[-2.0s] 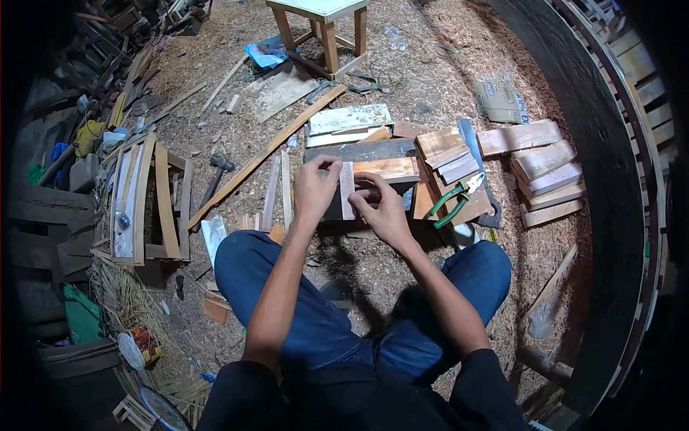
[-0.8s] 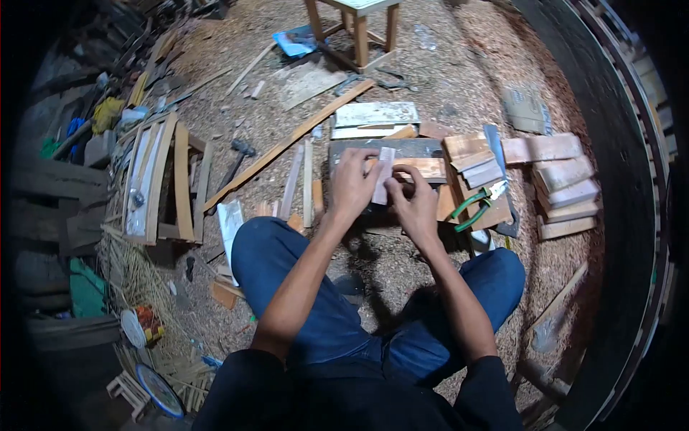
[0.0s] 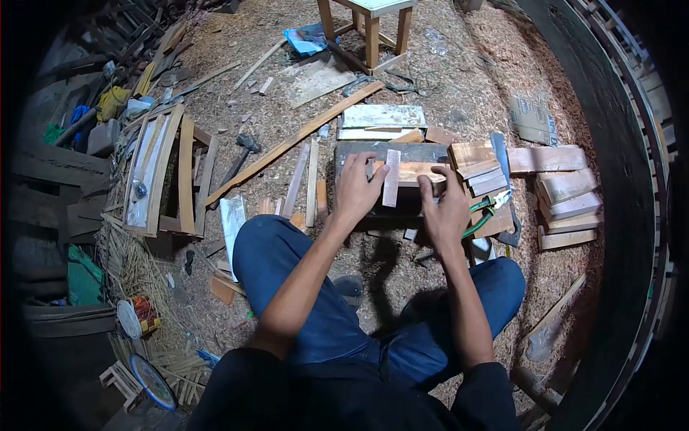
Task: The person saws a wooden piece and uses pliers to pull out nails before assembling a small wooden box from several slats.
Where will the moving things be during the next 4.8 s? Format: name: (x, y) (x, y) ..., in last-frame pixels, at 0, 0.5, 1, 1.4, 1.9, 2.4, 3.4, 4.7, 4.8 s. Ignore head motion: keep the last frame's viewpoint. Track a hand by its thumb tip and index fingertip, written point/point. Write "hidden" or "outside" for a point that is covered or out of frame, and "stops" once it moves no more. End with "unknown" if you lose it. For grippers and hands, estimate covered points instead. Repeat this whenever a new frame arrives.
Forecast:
short pale wooden slat: (392, 178) (383, 181) (376, 180) stops
partly assembled small wooden box: (415, 173) (409, 178) (401, 180) stops
left hand: (385, 168)/(373, 155) (379, 167)/(368, 160) (385, 162)/(370, 149) (406, 176)/(401, 162) (482, 224)/(484, 207) (533, 168)/(526, 163) (511, 148)/(501, 145) (516, 137)/(508, 134) (515, 142)/(508, 139)
right hand: (425, 179)/(436, 173) (438, 187)/(450, 175) (436, 189)/(449, 176) (471, 188)/(484, 175) (554, 229)/(554, 225) (547, 197)/(546, 198) (515, 180)/(518, 181) (526, 168)/(523, 162) (525, 177)/(524, 173)

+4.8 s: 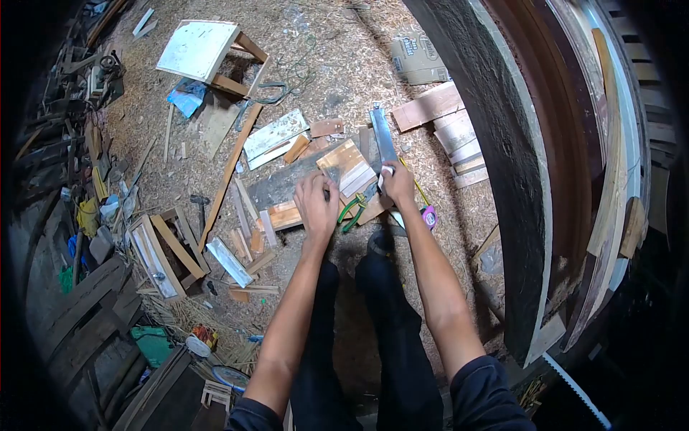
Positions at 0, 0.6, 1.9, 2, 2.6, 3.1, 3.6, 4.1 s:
left hand: (333, 186)/(328, 183) (330, 227)/(326, 225) (323, 232)/(323, 232) (321, 229)/(321, 229) (322, 215)/(325, 216) (320, 222)/(319, 220) (322, 223)/(320, 218) (330, 234)/(328, 228)
right hand: (384, 170)/(386, 162) (376, 201)/(377, 190) (320, 221)/(327, 221) (320, 220)/(326, 219) (333, 214)/(328, 206) (325, 212)/(329, 207) (325, 212)/(330, 210) (325, 197)/(330, 192)

